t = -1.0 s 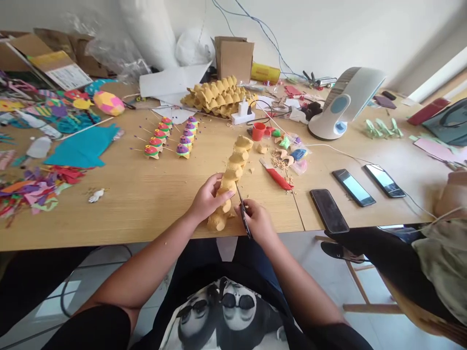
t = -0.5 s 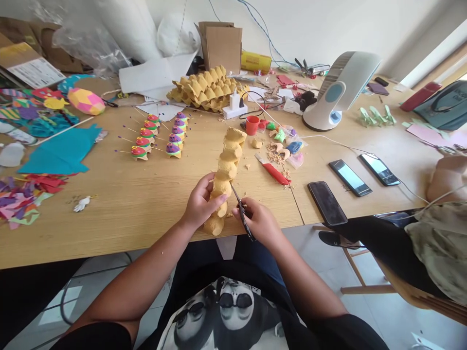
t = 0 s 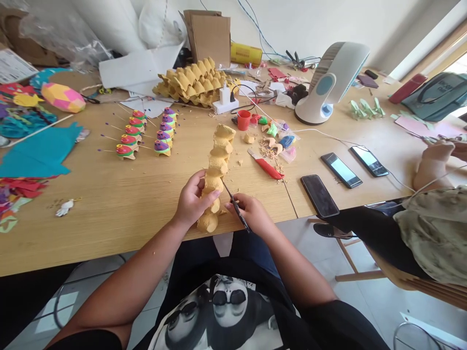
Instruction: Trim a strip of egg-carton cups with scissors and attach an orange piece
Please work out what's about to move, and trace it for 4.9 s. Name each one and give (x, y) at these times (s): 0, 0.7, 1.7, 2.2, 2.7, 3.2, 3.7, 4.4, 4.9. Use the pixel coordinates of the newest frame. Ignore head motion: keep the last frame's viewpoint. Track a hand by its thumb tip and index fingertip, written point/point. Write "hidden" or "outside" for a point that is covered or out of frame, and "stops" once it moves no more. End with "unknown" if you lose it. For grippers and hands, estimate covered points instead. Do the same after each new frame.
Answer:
yellow egg-carton strip: (217, 175) (217, 177) (219, 194) (219, 197) (218, 200) (218, 201) (218, 201) (216, 198) (211, 171)
black-handled scissors: (236, 206) (238, 206) (256, 205) (256, 204) (255, 205) (255, 205) (252, 209) (245, 194) (239, 180)
left hand: (221, 190)/(212, 172) (219, 190)/(215, 173) (220, 203)/(227, 183) unknown
right hand: (223, 205)/(234, 210) (225, 211)/(234, 212) (245, 210)/(253, 214) (246, 211)/(255, 215) (244, 211)/(258, 212) (247, 214)/(257, 212) (251, 214)/(252, 215) unknown

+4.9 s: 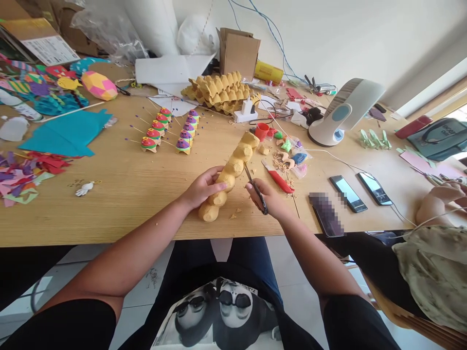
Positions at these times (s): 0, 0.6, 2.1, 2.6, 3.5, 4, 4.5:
yellow egg-carton strip: (229, 176) (227, 173) (231, 185) (228, 199) (226, 202) stops
black-handled scissors: (255, 189) (254, 187) (264, 202) (283, 211) (276, 209) stops
left hand: (227, 184)/(230, 170) (230, 184)/(228, 167) (230, 191)/(234, 177) (229, 206)/(238, 188) (229, 210)/(240, 197) stops
right hand: (241, 185)/(251, 193) (240, 181)/(249, 193) (253, 200)/(257, 208) (270, 214)/(278, 219) (264, 213)/(276, 216) (264, 216)/(275, 218) (264, 217)/(272, 219)

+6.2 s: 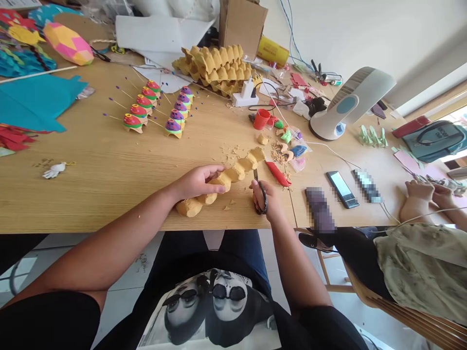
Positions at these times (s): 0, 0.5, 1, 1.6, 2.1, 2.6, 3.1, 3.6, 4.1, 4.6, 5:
yellow egg-carton strip: (222, 182) (221, 182) (222, 190) (218, 201) (218, 201) (218, 201) (217, 202) (220, 188) (209, 158) (209, 157) (225, 163)
black-handled scissors: (260, 191) (256, 190) (287, 218) (288, 214) (286, 212) (284, 211) (284, 212) (274, 212) (233, 196) (266, 146) (258, 151)
left hand: (227, 192)/(232, 170) (226, 189)/(231, 172) (220, 197)/(231, 177) (217, 210)/(233, 196) (216, 210)/(232, 196) (218, 209)/(233, 197) (217, 210)/(230, 195) (217, 190)/(230, 179) (197, 153)/(208, 144) (199, 152)/(211, 149) (221, 168)/(224, 157)
right hand: (250, 178)/(253, 191) (245, 179)/(252, 193) (274, 214)/(273, 219) (275, 219)/(279, 220) (275, 217)/(280, 219) (270, 215)/(282, 216) (270, 216)/(279, 217) (268, 216)/(272, 213) (231, 199)/(240, 196) (253, 145)/(256, 146) (242, 152)/(250, 145)

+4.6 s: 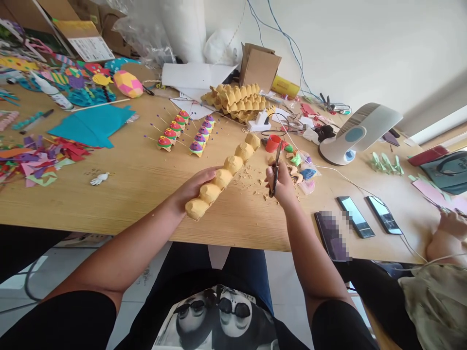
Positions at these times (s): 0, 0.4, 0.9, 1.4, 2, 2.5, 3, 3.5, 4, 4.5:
yellow egg-carton strip: (224, 176) (237, 182) (245, 177) (242, 178) (233, 166) (232, 163) (228, 155) (224, 153) stops
black-handled scissors: (276, 169) (268, 173) (277, 170) (273, 170) (267, 173) (258, 175) (247, 187) (240, 188) (241, 185) (242, 184)
left hand: (216, 171)/(226, 169) (234, 187)/(237, 176) (239, 172)/(246, 170) (236, 172)/(241, 178) (228, 161)/(235, 163) (226, 159)/(236, 158) (221, 155)/(232, 155) (218, 152)/(233, 151) (215, 152)/(230, 149) (215, 152)/(228, 148)
right hand: (264, 168)/(267, 168) (254, 174)/(261, 168) (265, 169)/(272, 165) (263, 169)/(270, 164) (257, 172)/(263, 167) (252, 178)/(256, 169) (239, 192)/(242, 180) (238, 194)/(239, 181) (241, 190)/(240, 179) (242, 188)/(242, 180)

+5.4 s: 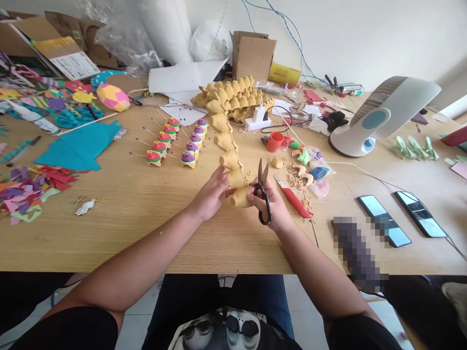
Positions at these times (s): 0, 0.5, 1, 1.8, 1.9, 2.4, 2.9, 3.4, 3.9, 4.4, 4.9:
yellow egg-carton strip: (228, 154) (232, 151) (234, 149) (227, 143) (227, 143) (234, 140) (202, 131) (195, 136) (203, 136) (209, 134) (214, 136)
black-handled scissors: (263, 190) (264, 188) (259, 192) (248, 192) (248, 191) (252, 190) (249, 193) stops
left hand: (230, 177)/(238, 167) (238, 185)/(240, 174) (239, 188)/(239, 169) (233, 182)/(233, 169) (233, 182)/(233, 170) (235, 186)/(235, 165) (237, 186)/(227, 170) (239, 190)/(222, 169) (239, 189)/(222, 169) (238, 188)/(223, 171) (240, 188)/(226, 175)
right hand: (245, 195)/(252, 185) (247, 192)/(254, 183) (244, 194)/(251, 184) (251, 199)/(248, 187) (250, 197)/(249, 186) (247, 195)/(251, 184) (243, 199)/(246, 187) (242, 202)/(243, 190) (245, 201)/(244, 190) stops

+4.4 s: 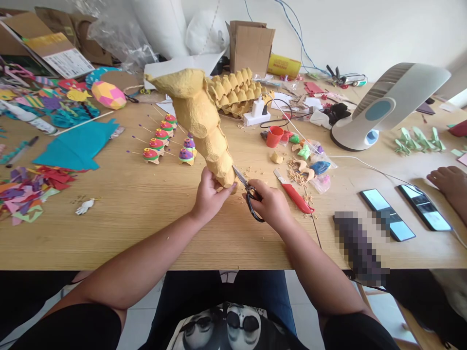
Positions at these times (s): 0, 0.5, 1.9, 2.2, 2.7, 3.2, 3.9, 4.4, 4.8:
yellow egg-carton strip: (205, 129) (211, 131) (220, 145) (215, 146) (213, 139) (216, 153) (211, 214) (223, 206) (230, 201)
black-handled scissors: (248, 191) (250, 191) (257, 188) (251, 190) (262, 183) (286, 171) (290, 170) (257, 184) (251, 191)
left hand: (237, 185)/(222, 167) (239, 184)/(225, 172) (234, 182)/(235, 170) (229, 175)/(232, 164) (236, 184)/(230, 170) (226, 175)/(235, 181) (233, 191)/(247, 194) unknown
right hand: (244, 196)/(244, 187) (238, 195)/(246, 188) (244, 189)/(250, 186) (242, 193)/(246, 187) (244, 190)/(251, 182) (269, 174)/(272, 166) (271, 171)/(279, 163) (247, 190)/(252, 182) (243, 196)/(246, 186)

